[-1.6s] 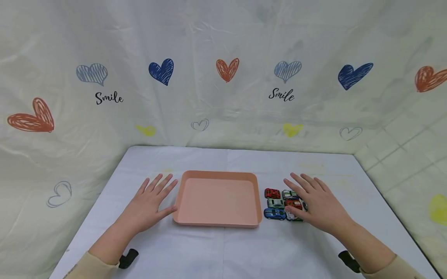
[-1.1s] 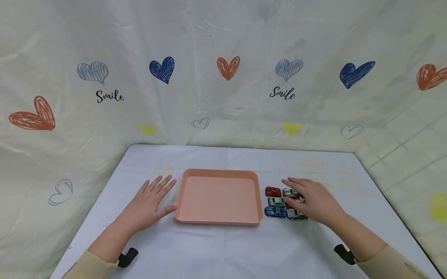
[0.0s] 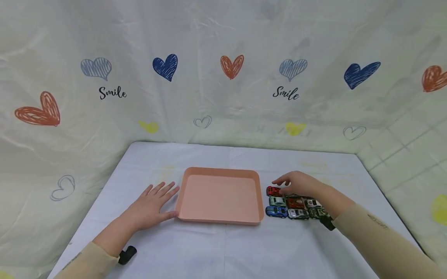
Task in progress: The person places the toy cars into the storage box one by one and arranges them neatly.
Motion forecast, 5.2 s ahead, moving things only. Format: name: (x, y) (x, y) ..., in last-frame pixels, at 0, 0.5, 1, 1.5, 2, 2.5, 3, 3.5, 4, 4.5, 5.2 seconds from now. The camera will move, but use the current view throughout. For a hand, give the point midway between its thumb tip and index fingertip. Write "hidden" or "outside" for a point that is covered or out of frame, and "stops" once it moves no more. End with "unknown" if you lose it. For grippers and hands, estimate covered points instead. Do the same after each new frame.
red toy car: (274, 191) (273, 191) (273, 190) (273, 184) (264, 179) (238, 178) (215, 185) (204, 198) (193, 200) (189, 202) (189, 201)
right hand: (281, 189) (278, 192) (278, 191) (277, 184) (268, 180) (242, 179) (218, 186) (207, 198) (197, 201) (192, 202) (194, 197)

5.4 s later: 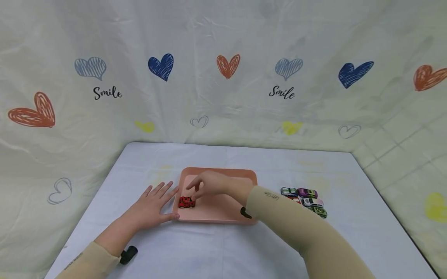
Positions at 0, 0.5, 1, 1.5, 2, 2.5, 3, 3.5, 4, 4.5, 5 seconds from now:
pale mint toy car: (274, 200) (274, 200) (274, 200) (274, 200) (274, 199) (273, 200) (273, 198) (272, 189) (262, 180) (240, 177) (215, 180)
right hand: (195, 195) (210, 185) (246, 182) (276, 195) (280, 200) (279, 201) (279, 197) (279, 189) (268, 181) (247, 178) (221, 181)

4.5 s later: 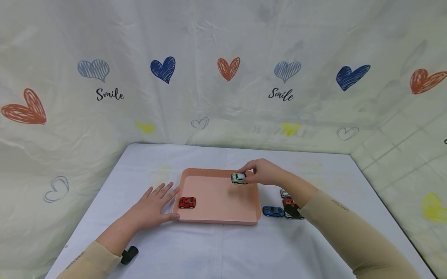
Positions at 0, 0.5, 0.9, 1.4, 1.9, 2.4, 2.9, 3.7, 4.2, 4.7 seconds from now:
pale mint toy car: (239, 178) (215, 181) (202, 186) (192, 191) stops
right hand: (246, 179) (220, 182) (207, 185) (196, 191) (193, 189) (194, 183) (203, 177) (244, 178) (271, 189) (278, 206)

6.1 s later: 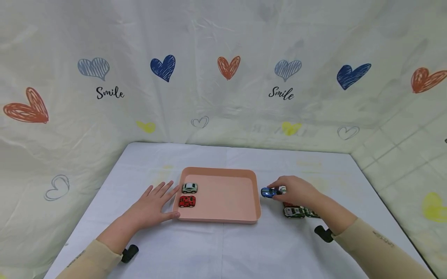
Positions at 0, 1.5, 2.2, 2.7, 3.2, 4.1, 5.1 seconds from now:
blue toy car: (271, 192) (210, 178) (200, 179) (201, 180) (195, 179) stops
right hand: (277, 195) (216, 180) (206, 181) (209, 181) (205, 181) (202, 177) (228, 167)

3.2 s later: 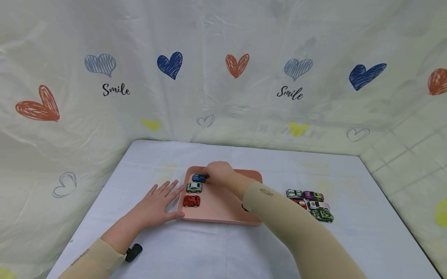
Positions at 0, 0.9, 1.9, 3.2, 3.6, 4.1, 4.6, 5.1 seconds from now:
white toy car with green stripes: (295, 194) (295, 194) (295, 194) (295, 194) (296, 193) (295, 192) (294, 187) (287, 183)
right hand: (210, 180) (208, 176) (234, 168) (300, 194) (302, 196) (300, 195) (298, 189) (291, 184)

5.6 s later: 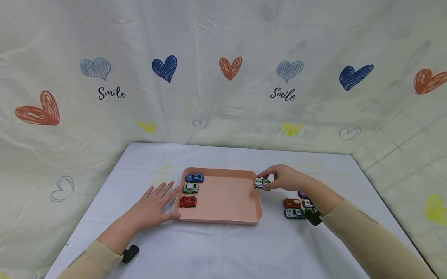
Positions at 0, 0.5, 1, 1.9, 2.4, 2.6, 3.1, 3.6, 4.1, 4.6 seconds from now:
white toy car with green stripes: (263, 184) (239, 188) (220, 198) (212, 203) stops
right hand: (266, 185) (242, 190) (224, 200) (216, 203) (217, 204) (217, 204) (217, 201) (223, 193) (245, 187) (279, 196)

